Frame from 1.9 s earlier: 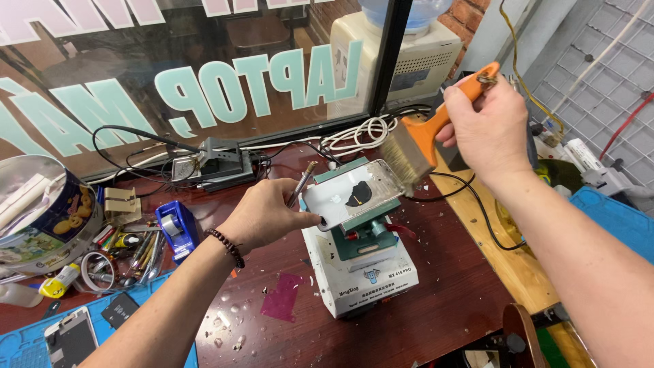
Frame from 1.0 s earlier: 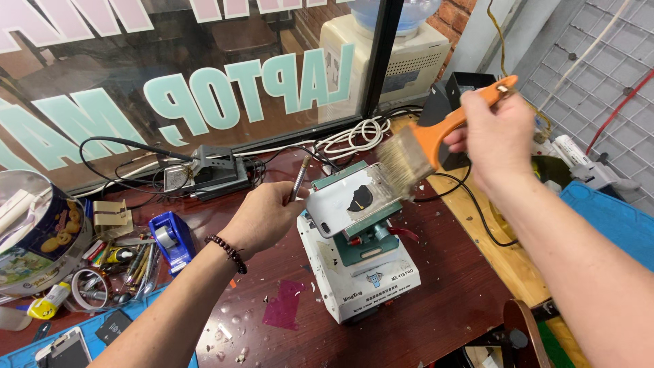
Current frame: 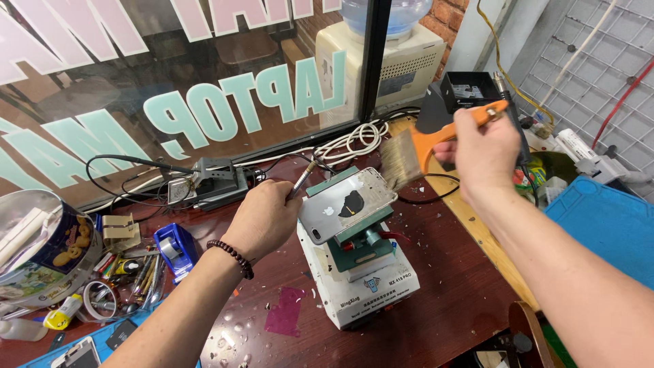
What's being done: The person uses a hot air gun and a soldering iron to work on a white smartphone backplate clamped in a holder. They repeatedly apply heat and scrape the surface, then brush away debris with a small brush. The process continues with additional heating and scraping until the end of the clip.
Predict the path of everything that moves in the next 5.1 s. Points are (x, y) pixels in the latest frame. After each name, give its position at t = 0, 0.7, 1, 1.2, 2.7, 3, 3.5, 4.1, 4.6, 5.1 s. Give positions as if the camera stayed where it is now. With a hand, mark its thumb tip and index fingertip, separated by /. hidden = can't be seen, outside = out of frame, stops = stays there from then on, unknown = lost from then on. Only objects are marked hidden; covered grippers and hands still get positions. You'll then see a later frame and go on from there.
orange-handled paint brush: (427, 142) (428, 156) (436, 149) (436, 152) (394, 140) (399, 141) (342, 198) (406, 165) (469, 135) (453, 262)
thin metal scraper knife: (299, 183) (300, 182) (310, 179) (310, 179) (301, 187) (303, 186) (303, 183) (310, 180) (297, 163) (388, 112)
left hand: (299, 197)/(290, 205) (299, 194)/(290, 206) (311, 191)/(300, 201) (310, 192)/(300, 204) (302, 201)/(294, 213) (304, 201)/(296, 212) (302, 199)/(296, 210) (308, 194)/(301, 205) (301, 178)/(294, 189) (410, 116)/(412, 122)
right hand: (459, 107)/(462, 114) (459, 121)/(453, 128) (457, 117)/(458, 121) (461, 116)/(460, 121) (405, 109)/(409, 109) (417, 110)/(421, 108) (371, 161)/(372, 160) (442, 128)/(445, 131) (498, 101)/(499, 105) (463, 224)/(459, 235)

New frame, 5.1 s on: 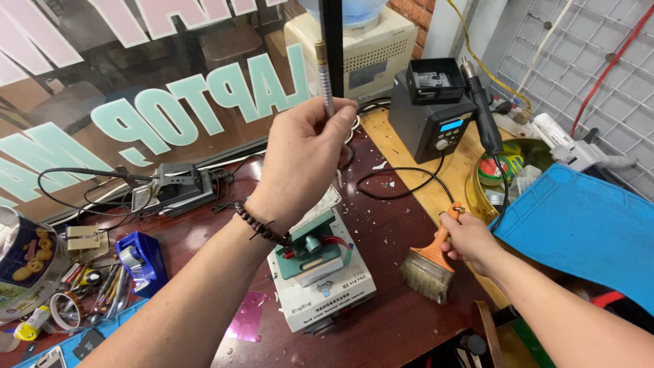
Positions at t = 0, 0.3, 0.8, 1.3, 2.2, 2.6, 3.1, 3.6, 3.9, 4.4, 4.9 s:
orange-handled paint brush: (434, 256) (431, 266) stops
thin metal scraper knife: (329, 110) (393, 175) (489, 141) (496, 128) (317, 128) (398, 123) (360, 190) (346, 205) (344, 205) (340, 206) (335, 206)
black hot air gun: (482, 110) (482, 110) (482, 110) (482, 103) (259, 177) (216, 151) (191, 129) (189, 155) (194, 153) (204, 146) (199, 147)
left hand: (350, 113)/(358, 119) (403, 183)/(406, 177) (452, 178)/(428, 162) (398, 175)/(394, 177) (306, 157)/(317, 163) (240, 137)/(247, 137) (221, 131)/(213, 130) (221, 153)/(225, 156) (229, 153)/(226, 153) (234, 146)/(234, 145) (229, 146)/(227, 145)
right hand: (444, 216)/(442, 228) (450, 231)/(467, 245) (475, 131)/(470, 127) (465, 139)/(479, 142) (341, 145)/(309, 117) (399, 102)/(397, 120) (382, 189)/(369, 188) (356, 211)/(346, 199) (353, 207)/(345, 198) (347, 207)/(340, 202) (344, 209)/(338, 205)

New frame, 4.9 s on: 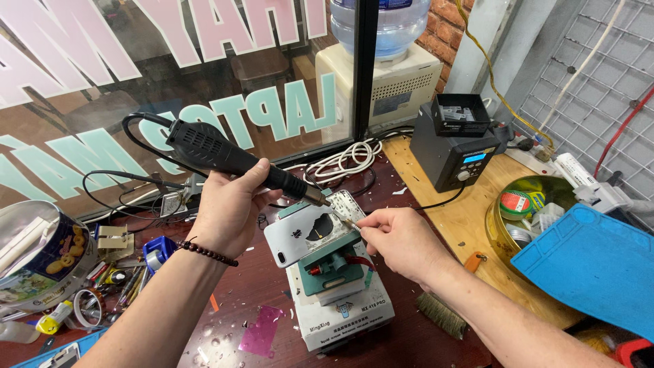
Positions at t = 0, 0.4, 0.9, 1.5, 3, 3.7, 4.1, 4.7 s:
thin metal scraper knife: (356, 227) (359, 228) (362, 218) (382, 228) (358, 227) (363, 244) (355, 235) (355, 234)
right hand: (365, 231)/(357, 227) (364, 232)/(359, 229) (370, 219)/(362, 218) (373, 217)/(365, 219) (364, 230)/(357, 227) (358, 235)/(349, 230) (360, 241)/(352, 238) (362, 238)/(355, 237)

